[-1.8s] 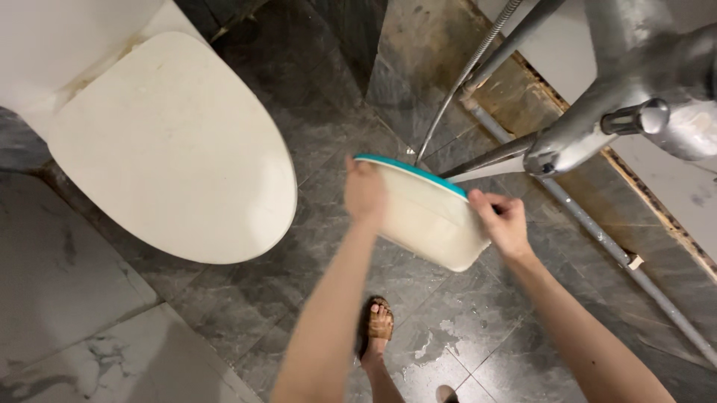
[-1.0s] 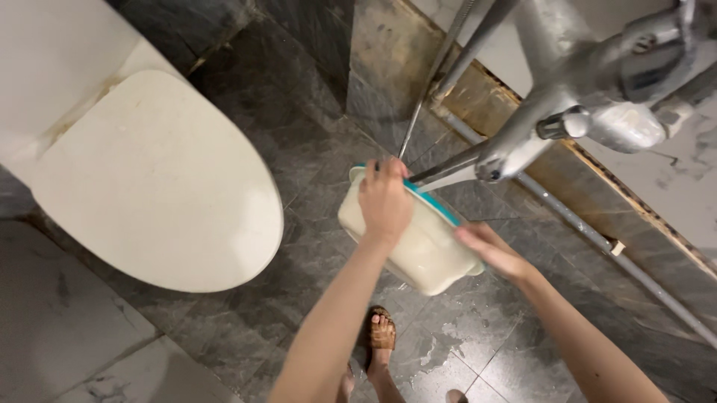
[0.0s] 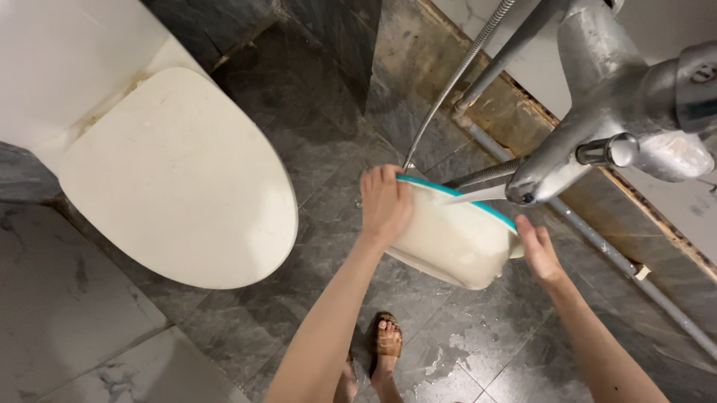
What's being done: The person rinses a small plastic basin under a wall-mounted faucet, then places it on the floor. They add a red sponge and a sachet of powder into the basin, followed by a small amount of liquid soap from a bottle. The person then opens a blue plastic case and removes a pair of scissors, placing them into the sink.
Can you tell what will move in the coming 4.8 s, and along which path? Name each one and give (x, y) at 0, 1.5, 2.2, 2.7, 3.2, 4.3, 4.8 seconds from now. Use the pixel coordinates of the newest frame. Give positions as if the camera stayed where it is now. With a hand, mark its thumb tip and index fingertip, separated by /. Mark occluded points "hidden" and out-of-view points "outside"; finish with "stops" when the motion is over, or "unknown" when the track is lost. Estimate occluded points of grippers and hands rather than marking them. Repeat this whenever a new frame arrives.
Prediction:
cream plastic basin with teal rim: (448, 231) (392, 204) (412, 212) (427, 179) (432, 213) (436, 227) (398, 200)
left hand: (403, 183)/(400, 171) (399, 177)/(383, 194) (359, 183)/(347, 151) (344, 190)/(333, 169) (354, 195)/(338, 178) (358, 211)/(342, 211) (372, 195)/(362, 192)
right hand: (520, 219)/(516, 228) (473, 200)/(474, 201) (472, 248)/(465, 243) (492, 222)/(498, 217) (502, 228)/(502, 225) (511, 216)/(510, 227) (444, 216)/(446, 207)

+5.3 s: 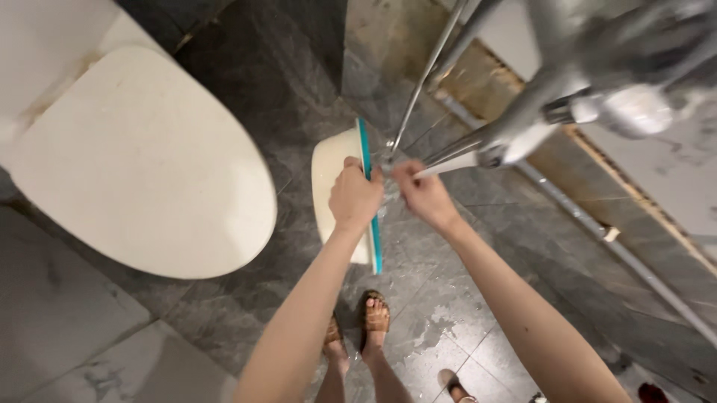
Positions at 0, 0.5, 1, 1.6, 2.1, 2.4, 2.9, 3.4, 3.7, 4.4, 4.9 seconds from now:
cream plastic basin with teal rim: (345, 197) (353, 179) (353, 167) (336, 177) (315, 170) (319, 204) (372, 223) (436, 239) (500, 234) (551, 237) (549, 238)
chrome faucet lever: (650, 39) (650, 39) (650, 39) (509, 40) outside stops
left hand: (377, 169)/(361, 170) (372, 159)/(358, 167) (372, 148)/(354, 155) (350, 161)/(334, 158) (337, 226)/(345, 200) (323, 277)/(336, 260) (327, 294)/(334, 277) (312, 252)/(330, 257) (370, 220)/(384, 213) (418, 197)/(424, 197) (417, 203)/(424, 202)
right hand: (397, 171)/(395, 175) (381, 180)/(373, 181) (452, 198)/(446, 177) (471, 139)/(471, 100) (415, 238)/(405, 219) (431, 188)/(410, 195) (423, 223)/(414, 219) (511, 279)/(495, 270) (595, 324)/(559, 311) (613, 354)/(580, 330) (600, 362)/(571, 332)

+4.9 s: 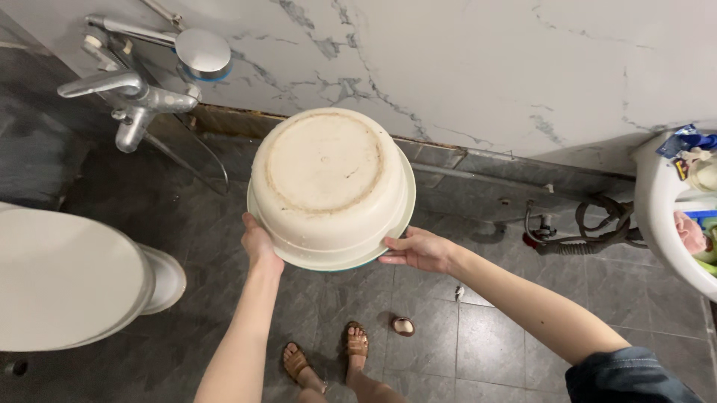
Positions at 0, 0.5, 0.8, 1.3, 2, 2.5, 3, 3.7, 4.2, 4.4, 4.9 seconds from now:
cream plastic basin with teal rim: (330, 188) (329, 188) (342, 196) (368, 207) (369, 189) (358, 188) (343, 186) (260, 231) (289, 218) (275, 225) (252, 243)
left hand: (245, 215)/(264, 213) (241, 211)/(263, 206) (249, 199)/(270, 198) (287, 213)/(291, 207) (283, 191)/(293, 193) (272, 189)/(282, 188) (251, 189)/(260, 184) (183, 232)/(189, 241) (209, 215)/(209, 225) (212, 201)/(214, 213) (250, 196)/(236, 190)
right hand: (386, 237)/(377, 232) (404, 210)/(395, 207) (429, 186)/(422, 179) (444, 196)/(439, 186) (450, 181)/(442, 179) (441, 188)/(441, 169) (424, 182)/(424, 170) (426, 222)/(426, 217) (442, 233)/(441, 228) (466, 257)/(466, 251) (474, 283)/(476, 278)

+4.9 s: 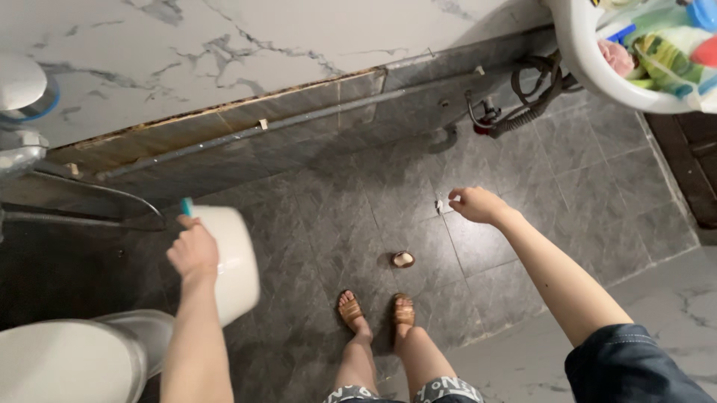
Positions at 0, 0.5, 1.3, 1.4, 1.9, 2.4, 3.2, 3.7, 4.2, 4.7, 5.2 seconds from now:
cream plastic basin with teal rim: (224, 264) (359, 190) (354, 252) (399, 227) (423, 195) (413, 210) (395, 216) (392, 223) (395, 239) stops
left hand: (197, 219)/(180, 220) (296, 169)/(297, 175) (349, 218)/(331, 225) (397, 211)/(383, 212) (433, 202)/(425, 192) (407, 241)/(396, 242) (390, 251)/(377, 250) (384, 260)/(373, 259) (386, 253)/(373, 251) (467, 162)/(465, 157) (629, 118)/(632, 113)
right hand: (451, 204)/(451, 199) (470, 172)/(468, 168) (504, 187)/(501, 188) (488, 174)/(485, 186) (476, 181)/(477, 188) (466, 204)/(473, 195) (435, 223)/(442, 213) (439, 218)/(439, 223) (443, 207)/(441, 202) (516, 173)/(509, 165) (701, 107)/(706, 91)

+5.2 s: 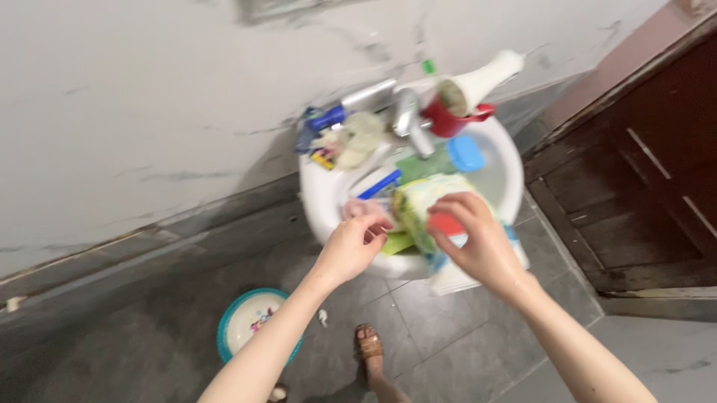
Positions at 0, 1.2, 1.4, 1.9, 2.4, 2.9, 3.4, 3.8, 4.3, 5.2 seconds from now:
red oval sponge: (446, 223) (462, 199) (478, 184) (504, 161) (474, 186) (433, 205) (431, 201) (430, 198) (433, 205) (296, 316)
white and green plastic zip pouch: (459, 233) (459, 233) (455, 233) (432, 207) (351, 176) (328, 179) (327, 182) (306, 187) (246, 232) (226, 393)
left hand: (383, 237)/(389, 226) (418, 252)/(433, 215) (424, 256)/(447, 226) (397, 212)/(402, 189) (317, 202)/(314, 188) (299, 221)/(302, 206) (294, 224)/(300, 208) (276, 232)/(283, 214) (225, 292)/(235, 275) outside
right hand: (432, 233)/(433, 212) (470, 224)/(458, 183) (482, 210)/(475, 174) (504, 176)/(493, 154) (480, 208)/(472, 176) (440, 227)/(441, 189) (437, 221)/(441, 186) (432, 219)/(432, 182) (452, 190)/(409, 196) (287, 324)/(294, 311)

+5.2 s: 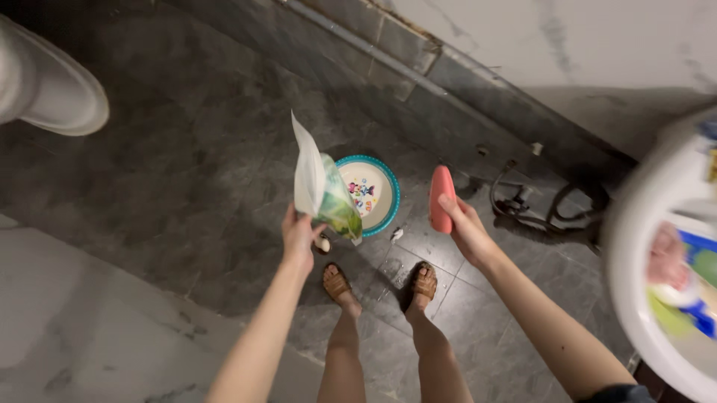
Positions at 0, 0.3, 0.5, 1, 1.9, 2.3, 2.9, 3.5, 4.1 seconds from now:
red oval sponge: (443, 199) (414, 226) (395, 213) (386, 212) (374, 159) (373, 161) (376, 163) (377, 193) (372, 212)
white and green plastic zip pouch: (325, 188) (338, 224) (352, 210) (365, 191) (337, 155) (330, 147) (327, 145) (348, 166) (348, 166)
left hand: (310, 208)/(308, 196) (341, 244)/(331, 233) (366, 237)/(355, 227) (390, 227)/(382, 218) (315, 177)/(317, 176) (312, 165)/(311, 157) (317, 166)/(312, 154) (373, 190)/(369, 183) (366, 211)/(360, 205)
right hand: (445, 197)/(432, 194) (412, 223)/(415, 221) (396, 209)/(388, 210) (383, 221)/(386, 208) (376, 175)/(378, 150) (377, 177)/(375, 147) (372, 179)/(377, 149) (373, 209)/(379, 175) (377, 223)/(375, 198)

